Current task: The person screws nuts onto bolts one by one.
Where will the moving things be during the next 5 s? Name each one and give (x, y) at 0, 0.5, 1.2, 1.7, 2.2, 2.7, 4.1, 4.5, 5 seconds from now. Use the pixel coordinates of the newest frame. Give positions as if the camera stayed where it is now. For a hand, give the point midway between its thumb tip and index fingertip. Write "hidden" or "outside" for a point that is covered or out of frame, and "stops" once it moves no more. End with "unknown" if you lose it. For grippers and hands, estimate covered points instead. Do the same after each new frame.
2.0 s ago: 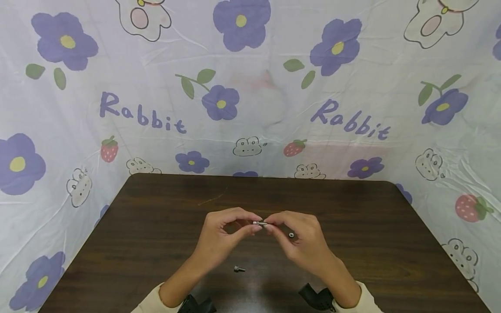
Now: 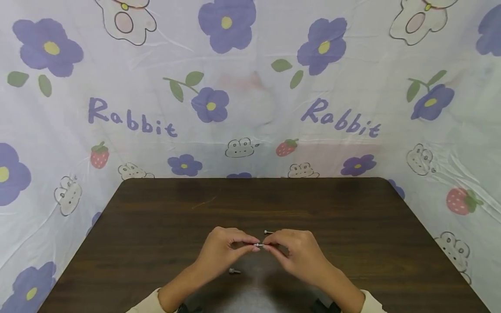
silver bolt with threaded nut: (260, 245) (265, 263) (270, 282) stops
left hand: (262, 238) (266, 254) (269, 272) (268, 274) (267, 262) (268, 229) (267, 222) stops
right hand: (267, 239) (271, 256) (276, 273) (276, 275) (275, 267) (283, 242) (286, 228) stops

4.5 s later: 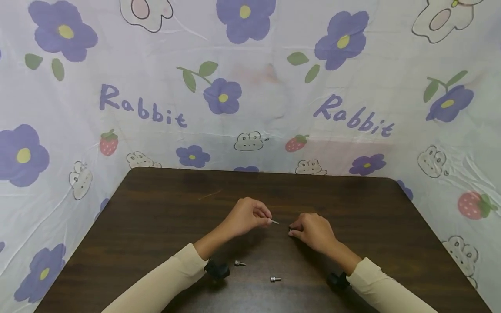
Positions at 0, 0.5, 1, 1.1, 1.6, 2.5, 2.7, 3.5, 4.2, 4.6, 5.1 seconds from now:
silver bolt: (274, 222) (273, 225) (273, 226) (273, 226) (270, 223) (271, 212) (273, 213) (275, 211) (273, 209) stops
small silver nut: (290, 229) (292, 230) (294, 229) (294, 229) (295, 226) (292, 215) (287, 214) (281, 212) (279, 210) (280, 209) (276, 210)
left hand: (274, 215) (273, 218) (272, 218) (272, 218) (270, 216) (269, 206) stops
right hand: (290, 223) (291, 224) (294, 222) (294, 222) (294, 220) (289, 212) (286, 211) (280, 209) stops

